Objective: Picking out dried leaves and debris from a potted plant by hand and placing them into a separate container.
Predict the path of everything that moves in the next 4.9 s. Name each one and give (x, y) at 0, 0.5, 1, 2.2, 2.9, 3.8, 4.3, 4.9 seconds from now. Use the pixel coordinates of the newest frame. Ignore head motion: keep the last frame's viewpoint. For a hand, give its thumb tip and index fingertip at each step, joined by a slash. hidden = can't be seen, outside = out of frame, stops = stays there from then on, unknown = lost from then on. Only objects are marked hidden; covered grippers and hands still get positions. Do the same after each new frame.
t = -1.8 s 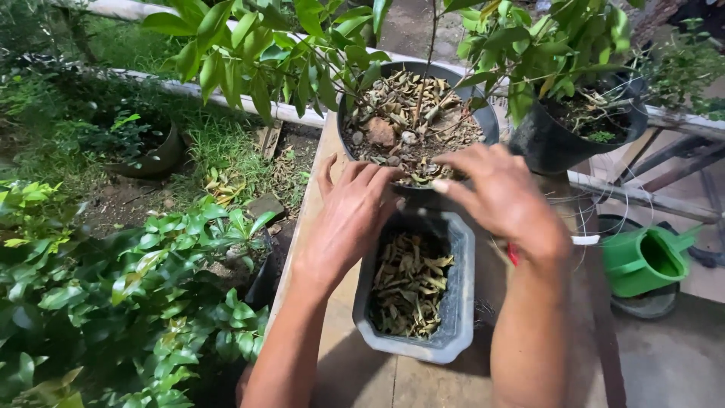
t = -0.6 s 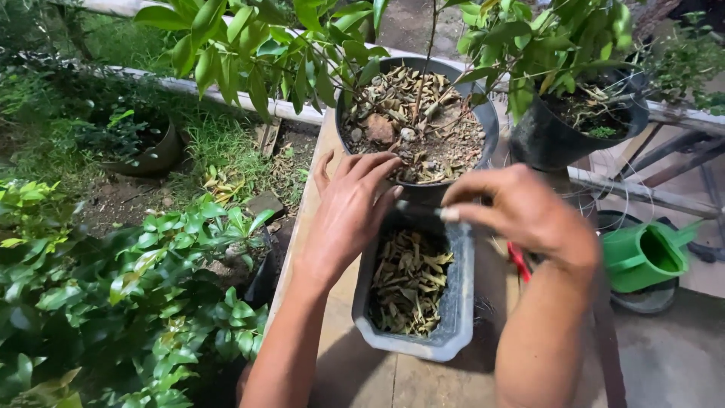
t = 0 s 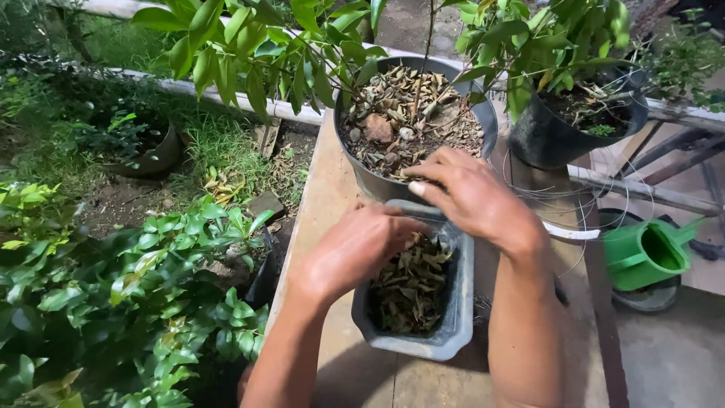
left hand: (410, 243)/(420, 240) (388, 185)/(382, 171) (393, 185)/(380, 175) (397, 198)/(401, 188) (394, 190)/(395, 159) (394, 191)/(389, 166) (398, 194)/(401, 178) (398, 188)/(396, 180)
right hand: (417, 186)/(406, 174) (412, 196)/(406, 182) (429, 158)/(429, 150) (422, 178)/(418, 170) (437, 200)/(430, 182) (402, 196)/(399, 177) (420, 183)/(412, 176) (438, 154)/(437, 147)

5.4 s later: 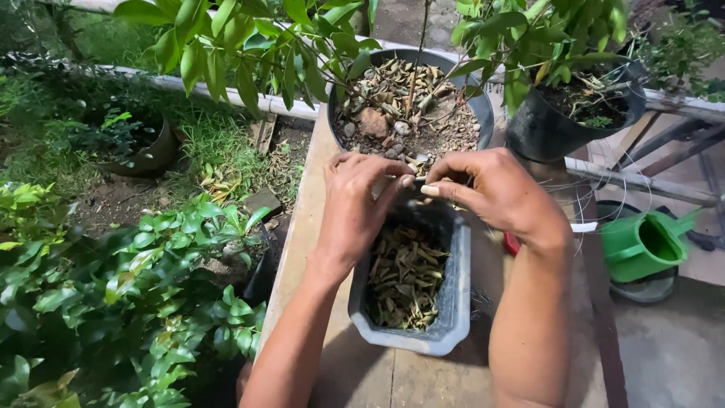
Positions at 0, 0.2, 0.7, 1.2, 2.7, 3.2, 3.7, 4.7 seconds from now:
left hand: (409, 181)/(410, 174) (412, 208)/(412, 201) (389, 189)/(385, 184) (391, 184)/(392, 160) (399, 183)/(404, 176) (416, 218)/(420, 209) (407, 199)/(404, 174) (415, 245)/(418, 235)
right hand: (427, 187)/(422, 182) (427, 201)/(422, 198) (432, 217)/(430, 216) (402, 196)/(404, 170) (450, 199)/(442, 184) (429, 191)/(422, 176) (432, 189)/(421, 177) (446, 157)/(443, 156)

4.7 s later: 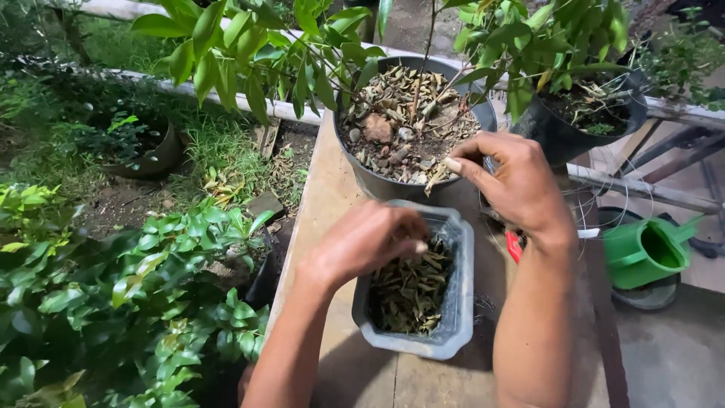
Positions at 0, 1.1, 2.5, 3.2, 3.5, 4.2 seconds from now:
left hand: (419, 249)/(422, 239) (372, 173)/(373, 164) (408, 251)/(413, 233) (404, 194)/(406, 182) (400, 193)/(401, 184) (391, 192)/(391, 178)
right hand: (450, 163)/(448, 161) (420, 171)/(418, 168) (442, 192)/(433, 178) (430, 186)/(426, 176) (443, 210)/(435, 208) (420, 197)/(410, 180)

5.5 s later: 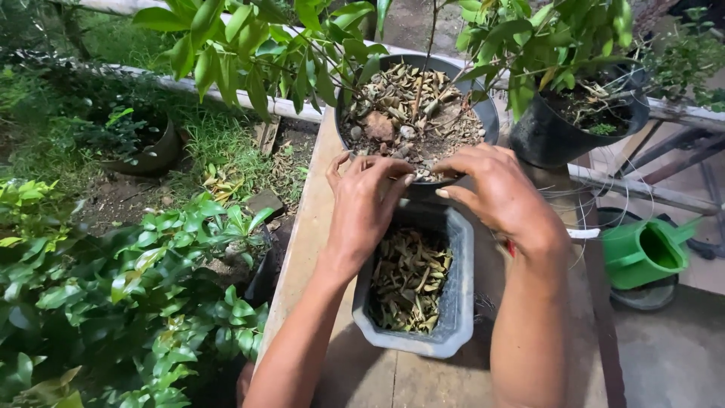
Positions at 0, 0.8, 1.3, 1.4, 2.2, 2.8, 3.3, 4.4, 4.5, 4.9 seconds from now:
thin pale dried leaf: hidden hidden hidden hidden hidden hidden hidden (431, 190) (437, 229) hidden
left hand: (408, 180)/(410, 173) (421, 250)/(425, 245) (405, 194)/(404, 180) (405, 194)/(405, 172) (410, 188)/(409, 165) (408, 188)/(409, 180) (404, 190)/(400, 183) (394, 180)/(403, 162) (399, 183)/(398, 171) (397, 186)/(397, 180)
right hand: (441, 194)/(435, 173) (450, 199)/(443, 174) (427, 191)/(430, 180) (428, 190)/(430, 180) (455, 224)/(446, 215) (421, 171)/(419, 173) (421, 200)/(414, 180) (446, 204)/(443, 198) (452, 235)/(442, 216) (437, 207)/(432, 184)

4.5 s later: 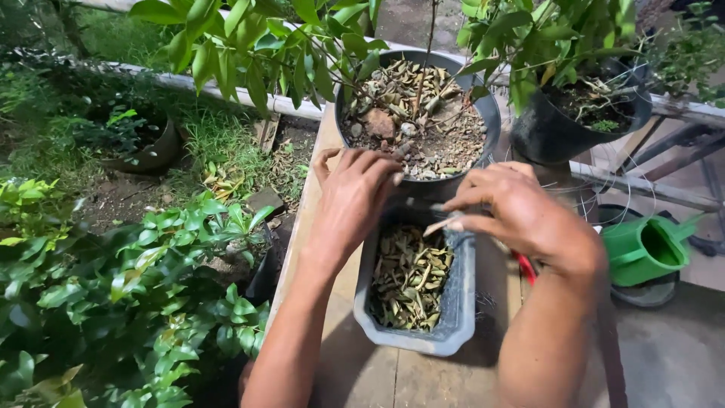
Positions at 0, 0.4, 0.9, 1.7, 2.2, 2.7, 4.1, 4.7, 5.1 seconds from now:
left hand: (401, 181)/(399, 168) (398, 184)/(399, 177) (407, 193)/(410, 178) (375, 171)/(375, 162) (378, 171)/(376, 165) (378, 173)/(378, 163) (379, 186)/(377, 165) (377, 189)/(377, 164) (380, 187)/(378, 157)
right hand: (454, 232)/(443, 214) (438, 205)/(434, 182) (453, 191)/(453, 173) (473, 116)/(490, 105) (461, 109)/(472, 94) (484, 124)/(497, 102) (490, 153)/(493, 145) (474, 102)/(508, 90) (505, 175)/(504, 171)

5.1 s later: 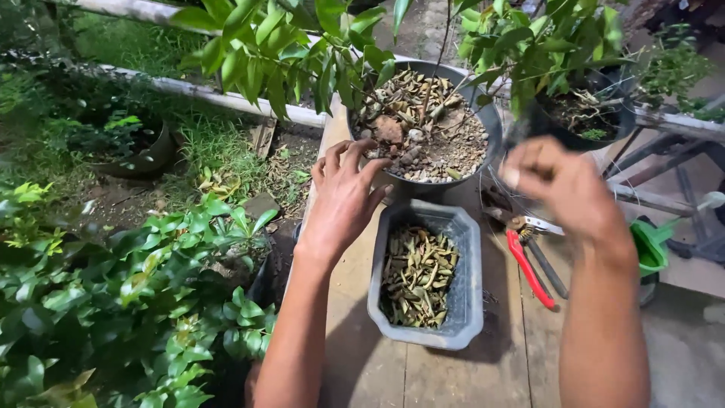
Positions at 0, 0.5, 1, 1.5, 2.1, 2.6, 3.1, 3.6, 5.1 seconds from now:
left hand: (390, 190)/(388, 162) (390, 187)/(385, 157) (398, 202)/(395, 181) (437, 260)/(442, 200) (380, 221)/(363, 207) (364, 219)/(340, 203) (372, 223)/(357, 201) (368, 220)/(355, 200) (357, 198)/(383, 205)
right hand: (508, 179)/(507, 175) (490, 174)/(507, 151) (491, 138)/(490, 121) (479, 98)/(470, 88) (474, 151)/(480, 148) (481, 151)/(485, 142) (471, 167)/(476, 164) (471, 148)/(466, 142) (499, 126)/(500, 112)

